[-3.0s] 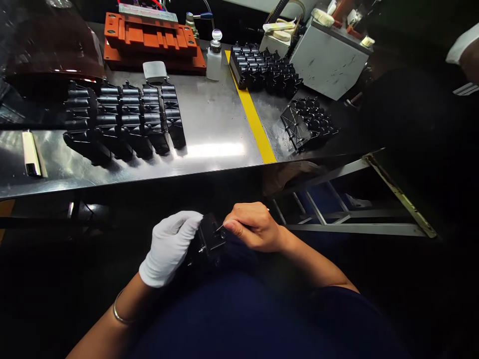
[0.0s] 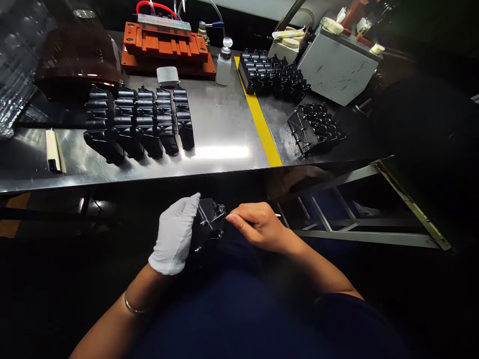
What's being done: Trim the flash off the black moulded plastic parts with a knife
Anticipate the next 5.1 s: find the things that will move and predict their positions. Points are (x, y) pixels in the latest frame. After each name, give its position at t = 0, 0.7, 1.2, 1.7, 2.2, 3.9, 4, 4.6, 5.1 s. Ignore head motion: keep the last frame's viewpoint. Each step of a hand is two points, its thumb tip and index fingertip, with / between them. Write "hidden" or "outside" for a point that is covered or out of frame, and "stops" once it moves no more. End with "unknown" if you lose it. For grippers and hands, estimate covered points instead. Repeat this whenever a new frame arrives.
black moulded plastic part: (207, 224) (214, 227) (205, 200) (197, 119) (194, 105) stops
black moulded plastic part: (246, 73) (246, 73) (246, 73) (246, 73) (246, 82) (212, 196) stops
slim trimming knife: (249, 216) (251, 221) (243, 217) hidden hidden (249, 164) (250, 165) (251, 168) (253, 174)
left hand: (201, 193)/(204, 205) (200, 202)/(200, 210) (180, 167)/(195, 173) (199, 151)/(202, 154) (207, 156)/(206, 164) (210, 197)/(206, 184) (210, 197)/(206, 185) (211, 196)/(208, 190) (208, 198)/(205, 191)
right hand: (228, 219)/(229, 227) (224, 264)/(243, 239) (209, 233)/(218, 197) (197, 102)/(205, 102) (237, 86)/(244, 88) (226, 160)/(231, 167) (228, 160)/(232, 166) (228, 161)/(233, 167) (227, 178)/(234, 183)

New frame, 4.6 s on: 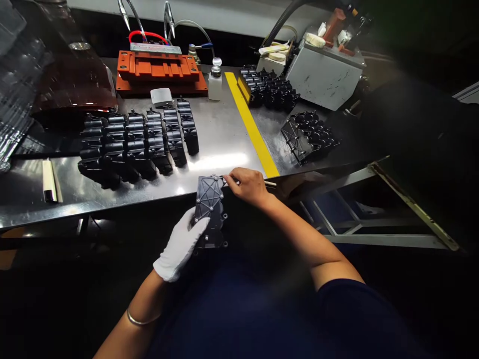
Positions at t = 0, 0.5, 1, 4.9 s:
black moulded plastic part: (210, 211) (209, 213) (210, 213) (178, 208)
slim trimming knife: (249, 182) (252, 189) (254, 191) (242, 216)
left hand: (210, 216)/(208, 208) (207, 217)/(204, 208) (208, 217)/(205, 209) (183, 221)/(184, 218)
right hand: (225, 177)/(230, 182) (225, 195)/(233, 199) (226, 194)/(232, 198) (214, 226)/(215, 204)

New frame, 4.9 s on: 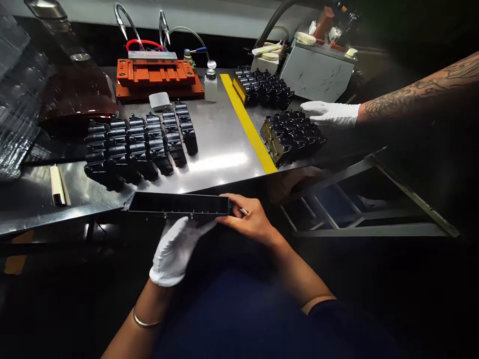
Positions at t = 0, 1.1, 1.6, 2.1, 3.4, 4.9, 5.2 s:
black moulded plastic part: (180, 204) hidden hidden hidden (138, 219) (190, 265) (198, 273)
slim trimming knife: (242, 209) (239, 216) (231, 222) (227, 223) (231, 232) (248, 202) (251, 203)
right hand: (215, 219)/(215, 199) (232, 208)/(228, 211) (220, 222)/(214, 219) (215, 222)/(212, 223) (215, 234)/(211, 232) (238, 210)/(235, 206) (238, 214)/(234, 211)

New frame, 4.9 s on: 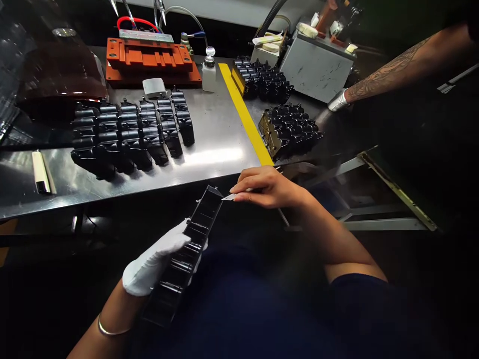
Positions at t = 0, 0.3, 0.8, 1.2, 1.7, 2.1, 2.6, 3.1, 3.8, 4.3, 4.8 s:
black moulded plastic part: (186, 255) (194, 263) (193, 253) (184, 207) (195, 217) (204, 236) (203, 237) (203, 240) (203, 227) (210, 231) (202, 236)
slim trimming knife: (245, 193) (248, 194) (238, 191) (218, 242) (232, 198) (241, 196) (245, 197) (251, 199) (256, 207) (257, 209) (258, 211)
left hand: (190, 236)/(204, 227) (198, 248)/(212, 241) (199, 229)/(212, 229) (185, 196)/(183, 197) (199, 210)/(198, 205) (211, 235)/(212, 221) (215, 235)/(214, 222) (217, 236)/(219, 221) (207, 238)/(190, 213) (217, 249)/(201, 218) (195, 242)/(193, 223)
right hand: (235, 201)/(232, 197) (235, 206)/(231, 203) (225, 187)/(220, 191) (201, 253)/(195, 242) (219, 204)/(220, 207) (222, 187)/(220, 197) (222, 192)/(223, 203) (223, 203)/(229, 211) (226, 235)/(247, 220) (227, 245)/(252, 227) (238, 217)/(242, 223)

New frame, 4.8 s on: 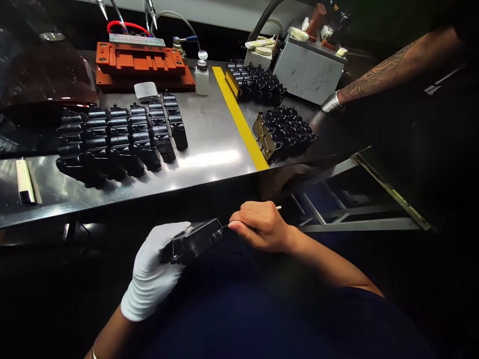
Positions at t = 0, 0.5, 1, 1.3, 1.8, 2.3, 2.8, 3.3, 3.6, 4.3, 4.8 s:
black moulded plastic part: (195, 244) (204, 251) (202, 250) (200, 246) (199, 246) (201, 227) (180, 226) (193, 229) (193, 235) (190, 233) (186, 231)
slim trimming knife: (251, 217) (247, 226) (239, 221) (238, 219) (240, 222) (233, 219) (227, 208) (233, 216) (235, 212) (233, 225) (238, 243)
left hand: (188, 250)/(185, 231) (193, 254)/(202, 243) (194, 253)/(199, 234) (196, 247)/(202, 232) (198, 244)/(206, 228) (187, 226)/(173, 204) (181, 226)/(187, 212) (190, 228)/(199, 215) (191, 236)/(196, 224) (194, 244)/(194, 230) (196, 242)/(198, 222)
right hand: (231, 224)/(235, 229) (230, 239)/(246, 242) (220, 279)/(235, 235) (214, 268)/(234, 233) (215, 260)/(241, 236) (214, 229)/(220, 228) (226, 208)/(211, 204) (222, 218)/(224, 219) (230, 207)/(233, 213) (223, 221)/(224, 231) (221, 275)/(237, 255)

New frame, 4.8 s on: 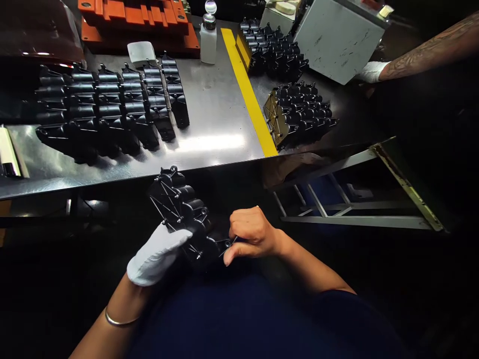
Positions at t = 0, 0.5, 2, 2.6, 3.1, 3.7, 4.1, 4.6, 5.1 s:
black moulded plastic part: (184, 217) (188, 216) (181, 211) (187, 219) (191, 221) (198, 228) (190, 222) (183, 214) (191, 220)
slim trimming knife: (239, 232) (240, 224) (249, 198) (243, 220) (244, 206) (252, 200) (250, 203) (234, 209) (244, 205)
left hand: (194, 230)/(197, 208) (197, 222)/(198, 214) (185, 216)/(185, 200) (193, 230)/(200, 209) (188, 221)/(193, 204) (191, 223)/(200, 208) (185, 219)/(185, 207) (190, 221)/(186, 204) (190, 223)/(183, 212)
right hand: (220, 266)/(238, 245) (216, 243)/(237, 233) (234, 192)/(236, 196) (217, 257)/(238, 234) (229, 212)/(230, 218) (228, 221)/(238, 224) (238, 211)/(231, 221) (216, 211)/(210, 215) (236, 202)/(226, 200)

